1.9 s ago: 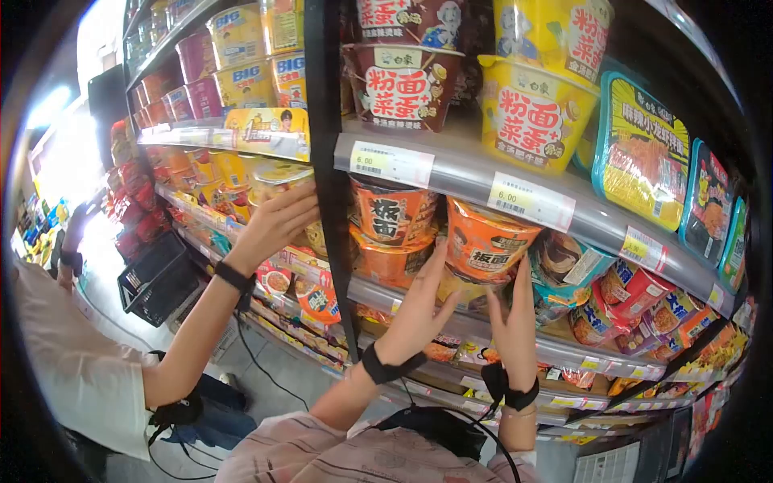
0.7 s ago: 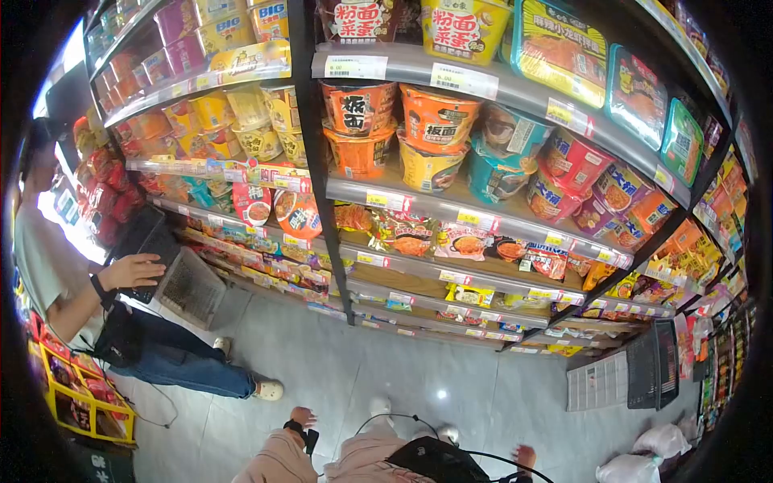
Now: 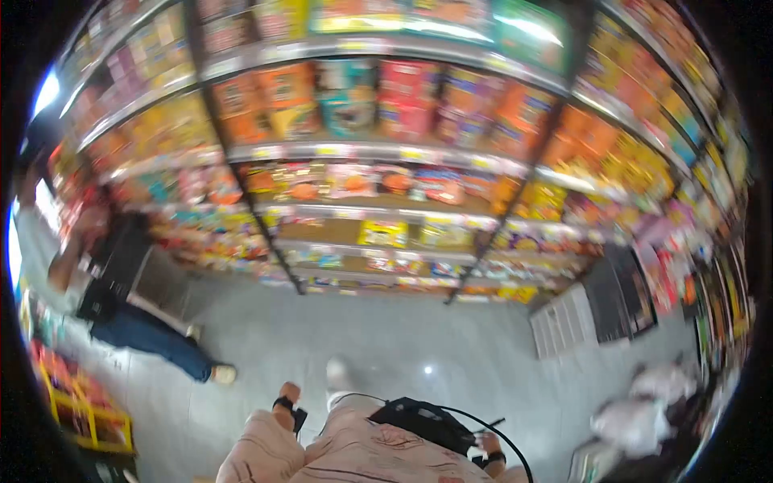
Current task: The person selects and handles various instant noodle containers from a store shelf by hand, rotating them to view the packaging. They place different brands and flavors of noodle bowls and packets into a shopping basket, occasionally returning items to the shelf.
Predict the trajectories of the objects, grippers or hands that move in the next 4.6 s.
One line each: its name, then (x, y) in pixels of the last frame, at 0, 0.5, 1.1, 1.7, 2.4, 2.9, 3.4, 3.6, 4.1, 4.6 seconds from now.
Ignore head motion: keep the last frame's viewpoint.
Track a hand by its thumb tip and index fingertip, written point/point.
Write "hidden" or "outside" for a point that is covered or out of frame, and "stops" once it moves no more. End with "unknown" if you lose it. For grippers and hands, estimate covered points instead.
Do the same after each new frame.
purple and yellow noodle packet: hidden (582, 208) (582, 208) (582, 208) (582, 208) (589, 213) (604, 227) (620, 234) (650, 254) (624, 277)
left hand: (296, 398)/(293, 397) (352, 398)/(349, 398) (427, 352)/(425, 355) (436, 360)/(437, 355) (583, 216)/(577, 203) (602, 202)/(594, 201) (608, 229)/(606, 223) (627, 233)/(623, 223) (653, 238)/(648, 235) (625, 265)/(621, 258)
right hand: (479, 434)/(479, 430) outside/(465, 482) (516, 447)/(512, 448) (582, 382)/(580, 379) (625, 235)/(626, 221) (610, 208)/(607, 202) (626, 219)/(620, 202) (636, 227)/(630, 216) (657, 260)/(657, 257) (628, 284)/(628, 288)

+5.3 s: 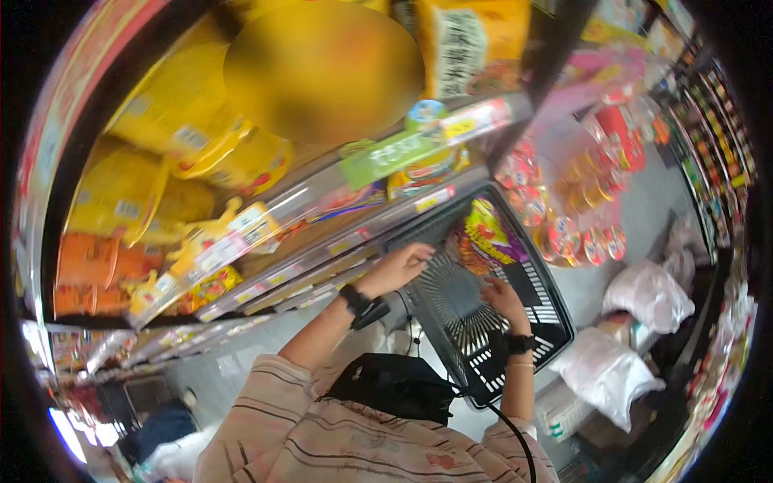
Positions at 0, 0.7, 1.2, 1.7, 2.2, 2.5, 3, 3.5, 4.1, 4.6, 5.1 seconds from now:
pink noodle packet: (319, 220) (319, 220) (319, 220) (332, 212) (324, 217) (315, 235) (320, 303) (471, 285) (469, 256) (449, 270) (449, 270)
left hand: (421, 266)/(428, 252) (261, 336)/(264, 328) (287, 250)/(283, 222) (280, 227)/(276, 211) (280, 224)/(272, 198) (288, 258)/(267, 226) (287, 325)/(267, 300) (435, 279)/(429, 258) (456, 239)/(449, 217) (374, 226)/(379, 214) (381, 168)/(378, 153)
right hand: (484, 289)/(482, 279) (341, 309)/(331, 288) (365, 196)/(372, 168) (373, 178)/(377, 163) (370, 166)/(373, 166) (370, 230)/(366, 224) (382, 295)/(380, 287) (501, 307)/(505, 297) (479, 279)/(489, 268) (481, 274)/(500, 248) (458, 134)/(459, 128)

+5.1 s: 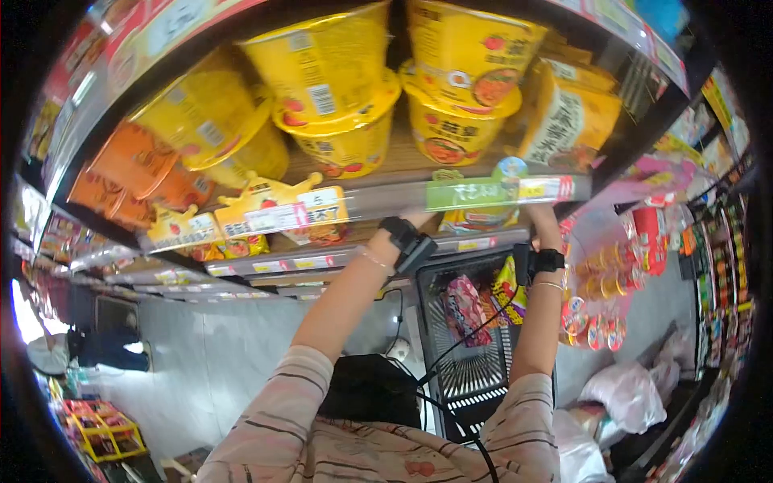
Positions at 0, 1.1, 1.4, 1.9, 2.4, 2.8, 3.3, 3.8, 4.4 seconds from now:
yellow noodle packet: (479, 217) (507, 239) (531, 280) (468, 325) (456, 314) (455, 314) (453, 313) (437, 314) (437, 314)
left hand: (449, 200)/(449, 185) (458, 256)/(460, 242) (463, 286)/(467, 276) (449, 317)/(458, 289) (448, 307)/(457, 273) (444, 307)/(464, 291) (450, 311)/(466, 286) (280, 330)/(280, 323) (162, 395)/(156, 389)
right hand: (519, 194)/(520, 188) (500, 273)/(523, 252) (502, 330)/(537, 314) (447, 365)/(460, 356) (444, 348)/(450, 338) (450, 341)/(452, 334) (458, 336)/(458, 330) (454, 341)/(462, 326) (206, 363)/(207, 347)

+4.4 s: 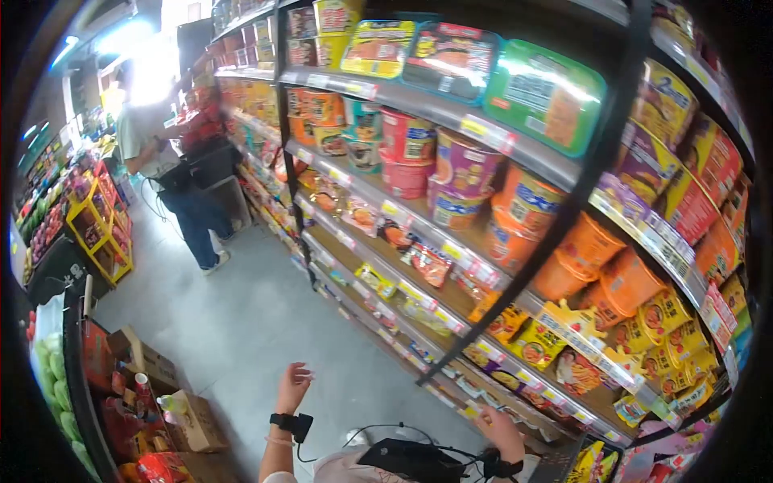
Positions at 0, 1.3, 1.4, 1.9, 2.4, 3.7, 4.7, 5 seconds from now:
red noodle bowl: (408, 135) (407, 144) (408, 144) (406, 145) (388, 139) (411, 350) outside outside
left hand: (311, 380)/(305, 366) (371, 147)/(368, 116) (381, 142)/(375, 112) (391, 140)/(387, 113) (367, 151)/(357, 118) (354, 344)/(397, 304) outside outside
right hand: (479, 421)/(484, 408) (389, 149)/(423, 135) (393, 146)/(429, 135) (396, 141)/(432, 133) (374, 153)/(407, 137) (379, 403)/(452, 395) outside outside

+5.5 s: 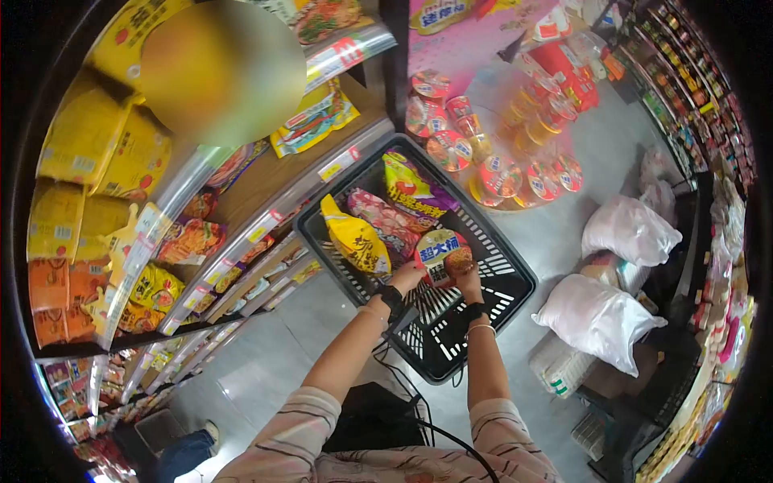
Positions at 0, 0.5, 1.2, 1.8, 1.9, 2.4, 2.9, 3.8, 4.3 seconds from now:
teal noodle bowl: (62, 390) (62, 390) (62, 390) (62, 390) (62, 390) (64, 398) (82, 428) (221, 466) (447, 317)
left hand: (426, 276)/(429, 270) (230, 357)/(233, 349) outside (97, 436)/(91, 434) (81, 424)/(74, 420) unknown
right hand: (453, 266)/(467, 263) (361, 362)/(353, 349) (159, 437)/(154, 434) (84, 423)/(72, 411) unknown

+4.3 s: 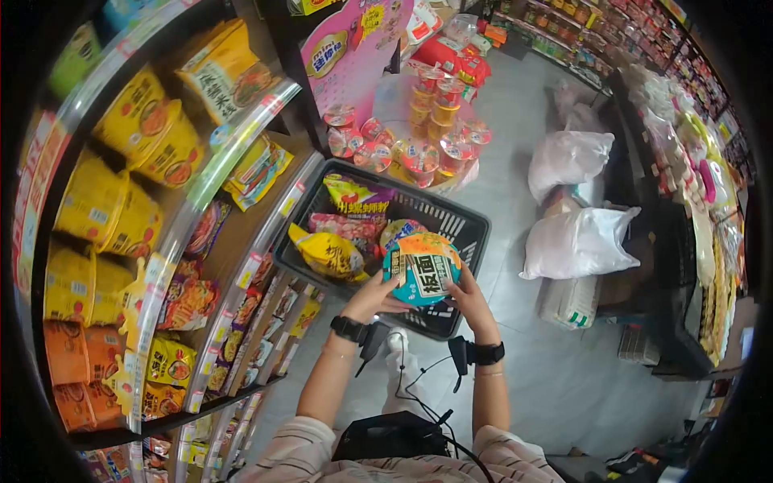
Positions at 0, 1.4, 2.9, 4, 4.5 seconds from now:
teal noodle bowl: (422, 268) (403, 238) stops
purple noodle bowl: hidden hidden hidden outside (357, 380)
left hand: (398, 277)/(401, 273) (257, 448)/(254, 438) unknown
right hand: (445, 284)/(454, 261) (337, 386)/(323, 375) unknown

